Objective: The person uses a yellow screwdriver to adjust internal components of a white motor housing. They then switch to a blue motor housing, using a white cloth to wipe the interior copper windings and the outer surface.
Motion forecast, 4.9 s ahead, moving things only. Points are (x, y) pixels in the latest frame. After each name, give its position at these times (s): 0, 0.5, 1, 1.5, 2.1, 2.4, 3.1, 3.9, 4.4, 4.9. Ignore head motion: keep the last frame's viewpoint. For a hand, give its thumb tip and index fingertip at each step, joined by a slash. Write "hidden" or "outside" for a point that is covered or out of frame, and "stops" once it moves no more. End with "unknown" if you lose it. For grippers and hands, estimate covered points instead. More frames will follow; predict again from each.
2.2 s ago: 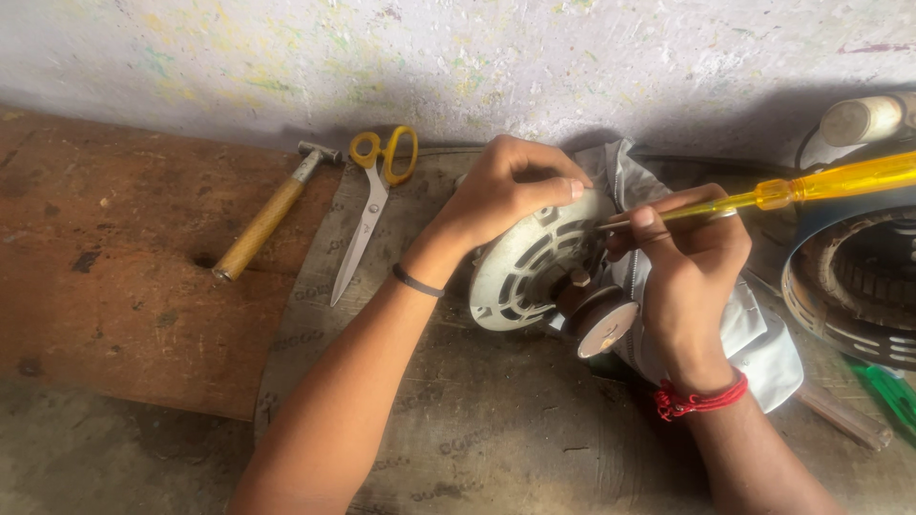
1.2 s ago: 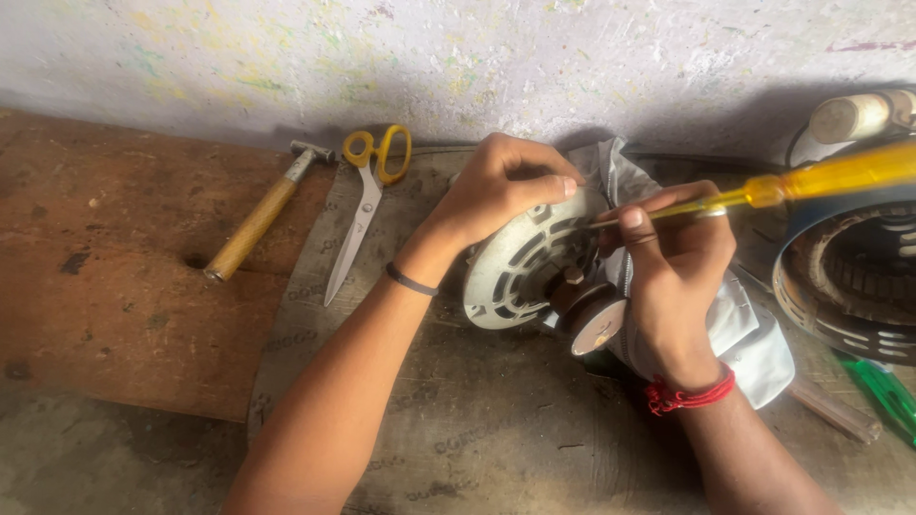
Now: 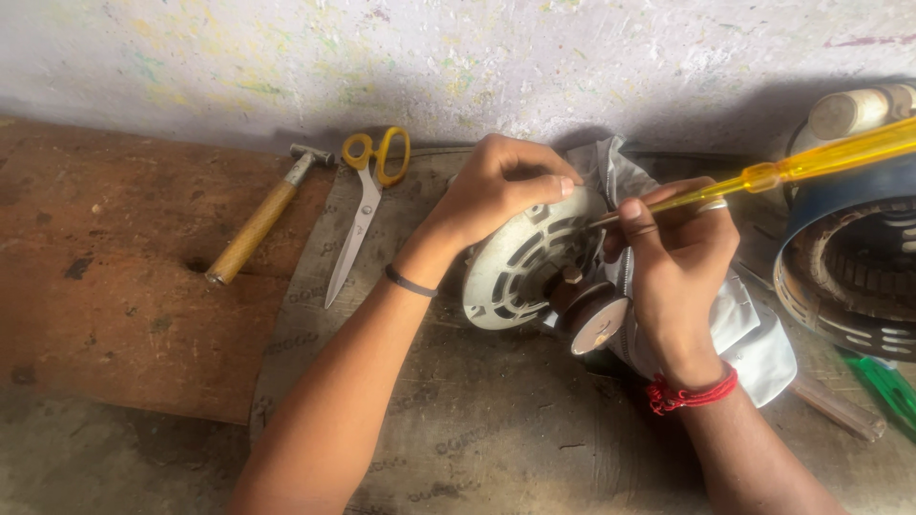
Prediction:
yellow screwdriver: (760, 177) (754, 175) (763, 180) (737, 234) (729, 156) (678, 86) (642, 60) (668, 75) (669, 75) (656, 58)
left hand: (564, 194)/(573, 192) (568, 194)/(576, 193) (566, 191)/(576, 191) (570, 188)/(576, 191) (560, 167)/(563, 190) stops
right hand: (622, 202)/(641, 203) (622, 200)/(638, 201) (620, 203)/(641, 203) (592, 234)/(607, 224) (590, 186)/(605, 184) (571, 167)/(586, 165) (553, 169)/(559, 167) (574, 160)/(567, 172) (571, 165)/(570, 175) (564, 161)/(562, 178)

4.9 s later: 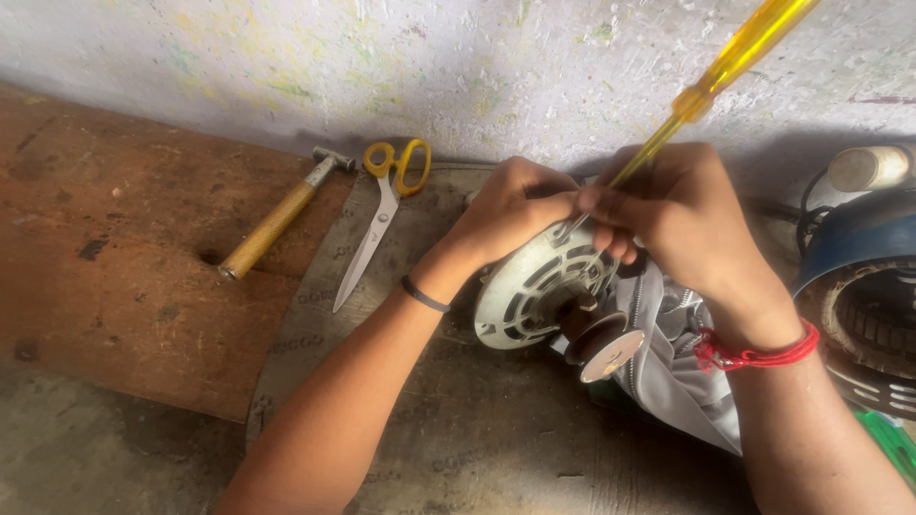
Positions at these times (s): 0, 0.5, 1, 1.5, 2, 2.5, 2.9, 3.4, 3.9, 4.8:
yellow screwdriver: (691, 104) (646, 110) (680, 105) (682, 109) (683, 95) (798, 6) (490, 146) (506, 144) (512, 147) (530, 151)
white cloth: (670, 336) (670, 336) (670, 336) (670, 336) (670, 336) (670, 336) (670, 336) (692, 332) (689, 331) (613, 281)
left hand: (584, 200)/(586, 214) (587, 201)/(585, 229) (590, 204)/(586, 221) (590, 204)/(594, 221) (588, 217)/(595, 222) (579, 231)/(606, 206) (488, 99)/(501, 151) (509, 116)/(517, 160) (517, 122)/(521, 161) (534, 125)/(530, 179)
right hand: (590, 192)/(586, 209) (580, 203)/(568, 215) (590, 212)/(577, 221) (582, 213)/(570, 225) (587, 194)/(577, 207) (695, 132)/(663, 167) (610, 231)/(612, 242) (648, 277)/(645, 274) (628, 264)/(628, 263) (598, 209)/(596, 202)

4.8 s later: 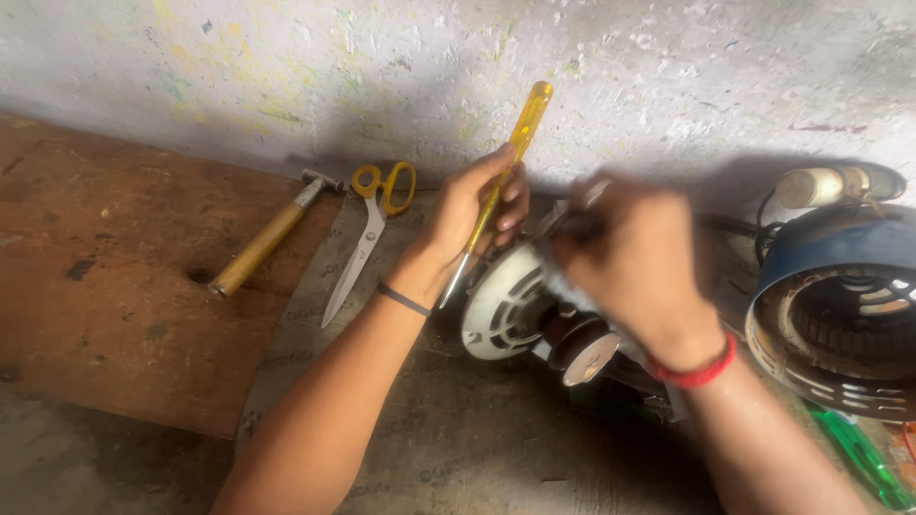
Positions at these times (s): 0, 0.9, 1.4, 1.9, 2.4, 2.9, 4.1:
yellow screwdriver: (505, 172) (471, 166) (470, 157) (498, 156) (522, 174) (725, 234) (715, 228)
white cloth: (572, 286) (686, 333) stops
left hand: (508, 148)/(506, 198) (464, 133)/(478, 178) (465, 128)/(476, 168) (474, 127)/(507, 159) (528, 197)/(556, 192) (517, 157)/(578, 192) (536, 170)/(594, 183)
right hand: (567, 225)/(565, 218) (505, 301)/(497, 260) (583, 240)/(586, 228) (592, 264)/(569, 263) (567, 275)/(564, 263) (599, 243)/(591, 246) (599, 234)/(594, 240)

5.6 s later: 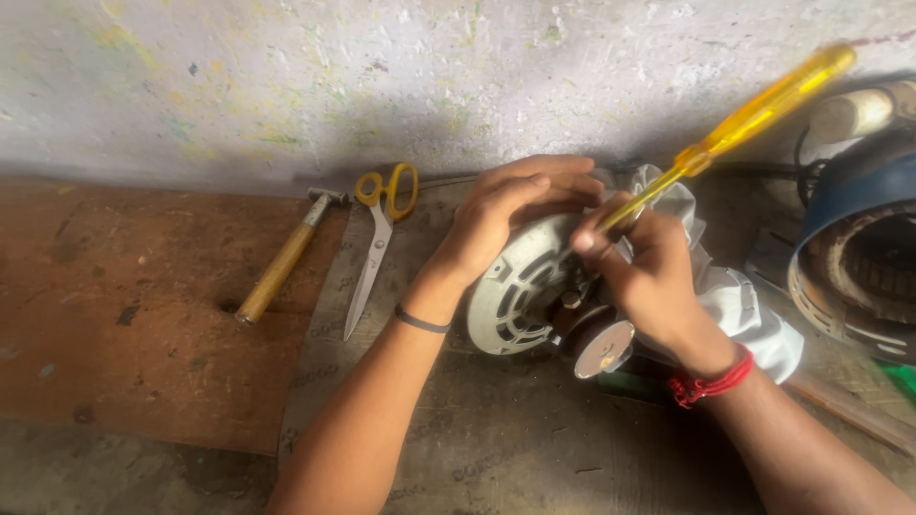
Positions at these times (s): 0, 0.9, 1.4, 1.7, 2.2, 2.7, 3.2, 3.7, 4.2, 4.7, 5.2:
yellow screwdriver: (693, 160) (696, 183) (732, 190) (680, 178) (683, 177) (699, 181) (673, 177) (694, 182) (704, 182) (712, 150) (709, 164)
left hand: (542, 178)/(589, 170) (545, 178)/(586, 180) (547, 181)/(585, 184) (546, 184)/(582, 185) (551, 187)/(582, 186) (551, 187)/(582, 185) (553, 190)/(582, 188) (554, 190)/(582, 189) (556, 192)/(585, 190) (553, 179)/(586, 182) (551, 193)/(584, 187)
right hand: (577, 237)/(580, 240) (589, 231)/(591, 236) (603, 231)/(602, 242) (585, 248)/(592, 264) (574, 249)/(578, 258) (581, 249)/(577, 259) (574, 254)/(571, 261) (578, 246)/(572, 257) (578, 246)/(575, 252) (593, 224)/(592, 228) (605, 223)/(605, 233)

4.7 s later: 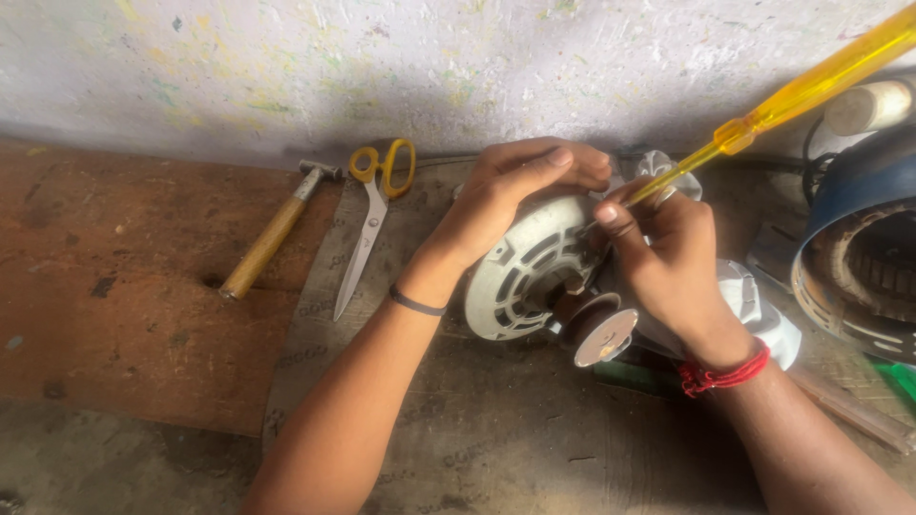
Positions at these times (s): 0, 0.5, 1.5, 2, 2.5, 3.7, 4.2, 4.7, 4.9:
yellow screwdriver: (734, 136) (728, 151) (713, 176) (713, 166) (686, 175) (677, 366) (674, 361) (686, 358) (687, 361)
left hand: (565, 159)/(599, 164) (562, 174)/(597, 169) (568, 189)/(597, 171) (572, 191)/(596, 172) (568, 188)/(593, 172) (572, 205)/(596, 172) (567, 192)/(597, 172) stops
right hand: (602, 210)/(601, 214) (614, 209)/(613, 220) (613, 227)/(604, 235) (598, 223)/(597, 237) (593, 235)/(589, 247) (565, 297)/(559, 290) (559, 283)/(552, 270) (563, 260)/(556, 244) (566, 258)/(566, 241)

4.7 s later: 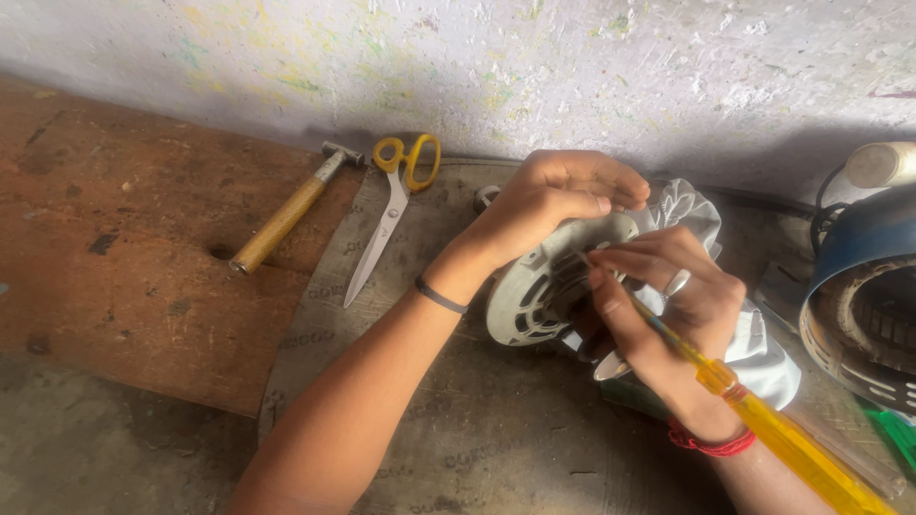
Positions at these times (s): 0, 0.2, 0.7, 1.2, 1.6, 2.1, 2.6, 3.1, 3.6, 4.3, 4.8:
yellow screwdriver: (716, 378) (715, 381) (770, 335) (755, 343) (753, 330) (736, 351) (791, 369) (723, 169) (636, 236) hidden hidden
white cloth: (744, 329) (744, 329) (744, 329) (744, 329) (744, 329) (744, 329) (744, 329) (744, 329) (696, 334) (635, 254) (636, 253)
left hand: (606, 206)/(638, 193) (606, 207)/(639, 190) (603, 209)/(638, 193) (609, 187)/(639, 195) (583, 150)/(638, 174) (586, 154)/(637, 175) (594, 168)/(631, 185) (567, 163)/(549, 189) (561, 168)/(547, 190) (510, 149)/(520, 168) (517, 152)/(524, 174)
right hand: (600, 270)/(596, 253) (603, 269)/(605, 252) (629, 248)/(627, 251) (623, 252)/(625, 242) (610, 259)/(608, 255) (607, 255)/(608, 255) (711, 225)/(698, 246) (747, 209)/(741, 210) (657, 249)/(673, 235) (614, 276)/(623, 258) (613, 266)/(624, 262)

